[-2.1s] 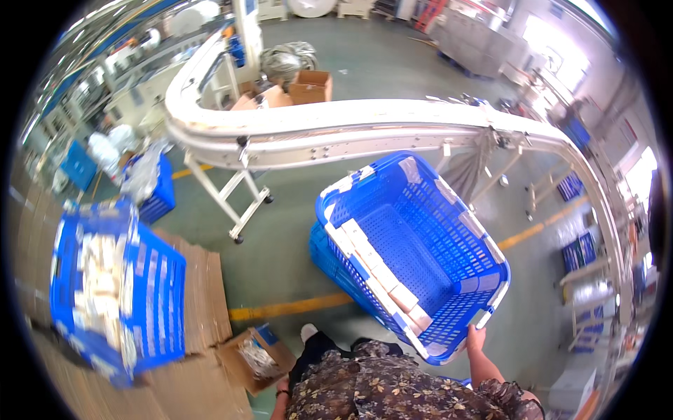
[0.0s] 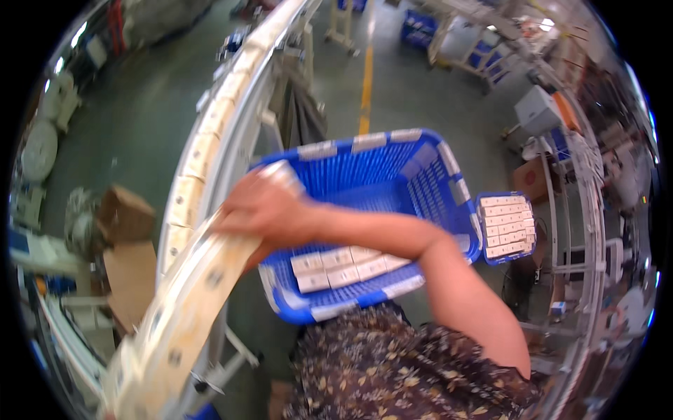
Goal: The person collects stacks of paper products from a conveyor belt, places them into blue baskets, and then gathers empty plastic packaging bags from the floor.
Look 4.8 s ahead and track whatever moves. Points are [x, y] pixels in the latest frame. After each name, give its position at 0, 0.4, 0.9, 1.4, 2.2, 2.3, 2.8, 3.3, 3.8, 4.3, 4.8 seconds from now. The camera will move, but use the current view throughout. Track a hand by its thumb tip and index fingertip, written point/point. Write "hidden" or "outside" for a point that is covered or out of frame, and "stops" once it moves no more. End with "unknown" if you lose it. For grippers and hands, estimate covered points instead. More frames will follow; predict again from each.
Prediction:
row of cream tissue packs, end to end: [200, 286] [352, 215] [356, 244] [363, 237] [363, 237] [363, 237] [363, 237] [363, 237] [363, 237] hidden hidden
row of cream tissue packs, end to end: hidden hidden hidden [168, 274] [127, 312] [139, 294] [348, 204] [357, 223] [393, 216] hidden hidden
right hand: [249, 271]/[217, 233] [417, 212]/[414, 189] [399, 238]/[393, 218] [319, 220]/[304, 209] [170, 265]/[143, 242] [195, 261]/[167, 231] [403, 207]/[403, 187] [382, 222]/[381, 206] [457, 279]/[458, 270] [438, 375]/[434, 377] [503, 367]/[501, 366]

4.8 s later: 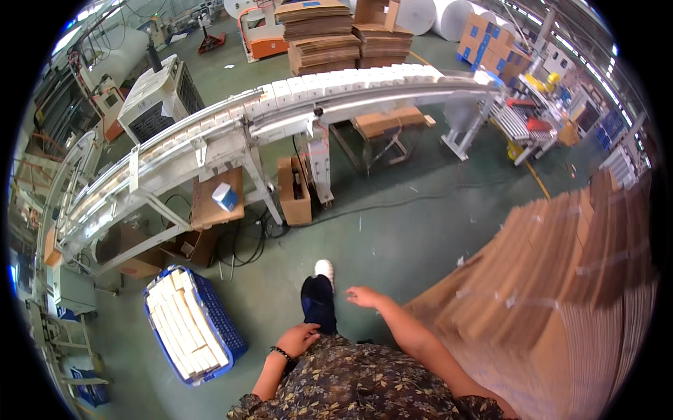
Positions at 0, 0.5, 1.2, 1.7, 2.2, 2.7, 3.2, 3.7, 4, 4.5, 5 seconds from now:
stack of cream tissue packs, side by side: [363, 80] [363, 80] [392, 79] [386, 84] [391, 82] [404, 53] [310, 77] [217, 325] outside outside outside
left hand: [318, 336]/[317, 326] [339, 153]/[340, 149] [365, 89]/[348, 83] [369, 91]/[336, 88] [373, 87]/[345, 88] [384, 56]/[348, 56] [298, 111]/[248, 146] [266, 380]/outside outside unknown
right hand: [346, 299]/[346, 293] [419, 225]/[417, 223] [435, 75]/[440, 74] [415, 82]/[421, 79] [419, 84]/[421, 78] [434, 53]/[442, 42] [342, 41]/[340, 22] [165, 243]/[135, 226] [155, 402]/[128, 402] outside unknown

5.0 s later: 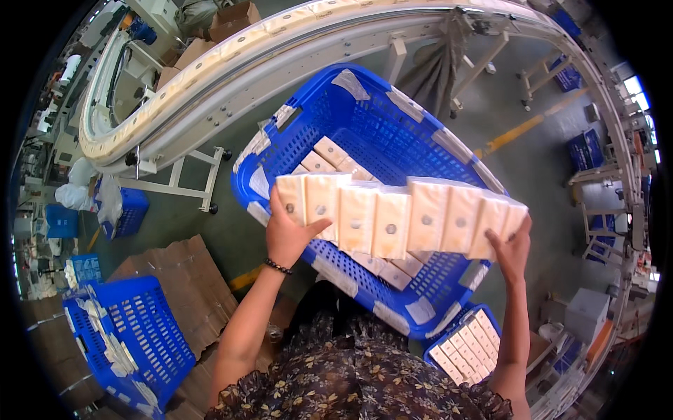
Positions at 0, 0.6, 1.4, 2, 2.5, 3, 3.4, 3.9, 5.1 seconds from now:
stack of cream tissue packs, side by side: [400, 216] [321, 169] [305, 166] [300, 168] [317, 165] [311, 178] [310, 174] [318, 170] [365, 145]
left hand: [327, 223]/[276, 188] [300, 201]/[260, 191] [368, 154]/[357, 134] [350, 123]/[348, 121] [321, 199]/[320, 173] [310, 205]/[298, 185] [292, 223]/[301, 190] [278, 213]/[298, 196] [413, 205]/[425, 191]
right hand: [488, 233]/[520, 208] [371, 164]/[391, 141] [379, 168]/[399, 153] [368, 172]/[372, 147] [348, 150]/[358, 130] [346, 167]/[358, 139] [309, 187]/[313, 146] [397, 194]/[412, 156] [408, 317]/[417, 308]

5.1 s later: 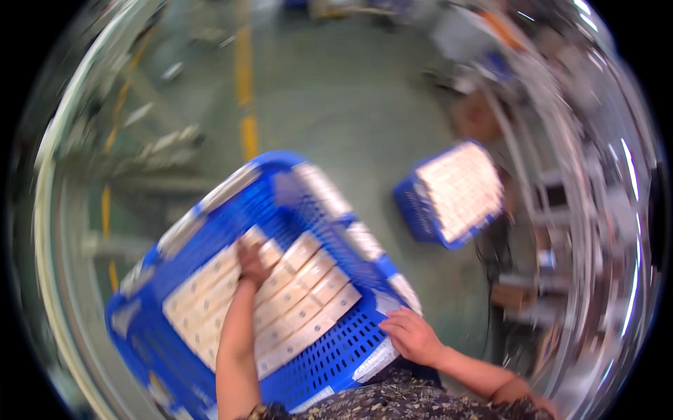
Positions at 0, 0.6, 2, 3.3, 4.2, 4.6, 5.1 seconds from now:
stack of cream tissue packs, side by side: hidden [586, 289] [586, 289] [578, 321] [595, 314] [591, 300] [554, 316]
left hand: [265, 262]/[252, 240] [367, 297]/[355, 280] [584, 272]/[586, 264] [580, 301]/[579, 288] [595, 309]/[597, 289] [585, 319]/[582, 310] [527, 375]/[501, 403]
right hand: [388, 338]/[380, 327] [383, 346]/[375, 334] [582, 335]/[583, 333] [569, 349]/[570, 350] [589, 340]/[595, 340] [601, 297]/[609, 285] [578, 243]/[585, 212]

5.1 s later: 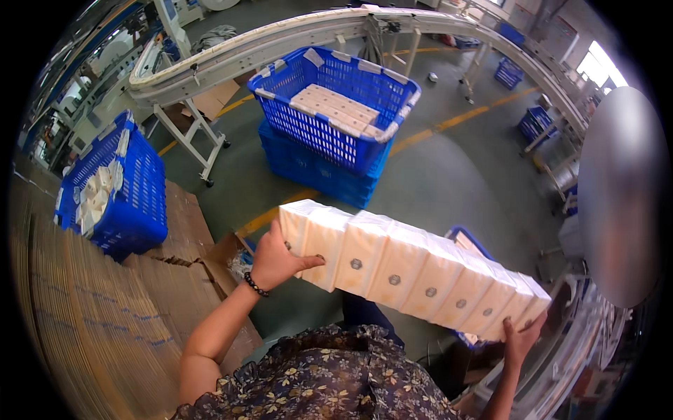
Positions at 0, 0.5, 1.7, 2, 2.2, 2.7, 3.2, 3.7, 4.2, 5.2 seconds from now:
stack of cream tissue packs, side by side: [415, 273] [363, 83] [325, 102] [316, 103] [315, 102] [313, 104] [316, 102] [313, 95] [312, 105] [317, 106]
left hand: [324, 262]/[292, 218] [301, 97]/[275, 88] [342, 121]/[351, 110] [341, 125]/[352, 115] [341, 123]/[353, 115] [342, 125]/[353, 114] [340, 122]/[354, 114] [329, 111]/[336, 105] [285, 126]/[266, 124] [289, 129]/[266, 130]
right hand: [506, 322]/[540, 303] [450, 102]/[466, 86] [354, 121]/[373, 108] [380, 131]/[382, 108] [387, 136]/[385, 116] [387, 135]/[389, 125] [391, 131]/[392, 121] [384, 135]/[386, 131] [337, 109]/[353, 101] [345, 118]/[365, 106]

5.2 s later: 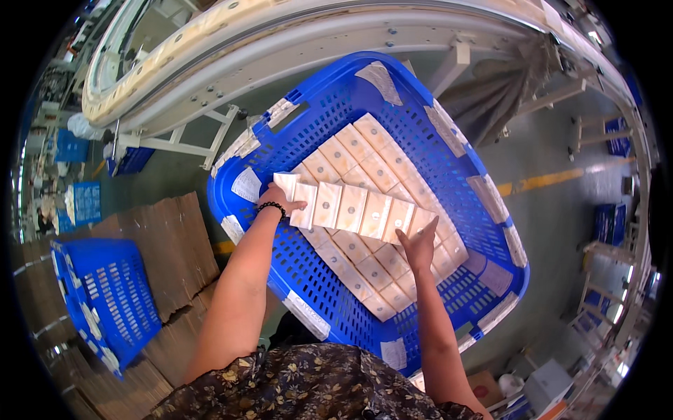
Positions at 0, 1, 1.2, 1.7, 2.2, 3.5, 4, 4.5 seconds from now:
stack of cream tissue packs, side by side: [353, 209] [327, 156] [325, 157] [319, 166] [325, 160] [319, 162] stops
left hand: [303, 208]/[270, 188] [376, 153]/[392, 137] [382, 146]/[388, 124] [306, 219]/[302, 176] [284, 202]/[286, 160] [349, 274]/[349, 264] [303, 282]/[285, 268] [280, 305]/[269, 290]
right hand: [397, 230]/[440, 215] [417, 211]/[445, 200] [407, 226]/[434, 202] [331, 211]/[354, 212] [296, 245]/[312, 217] [334, 257]/[338, 239] [374, 341]/[377, 318] [343, 352]/[351, 326]

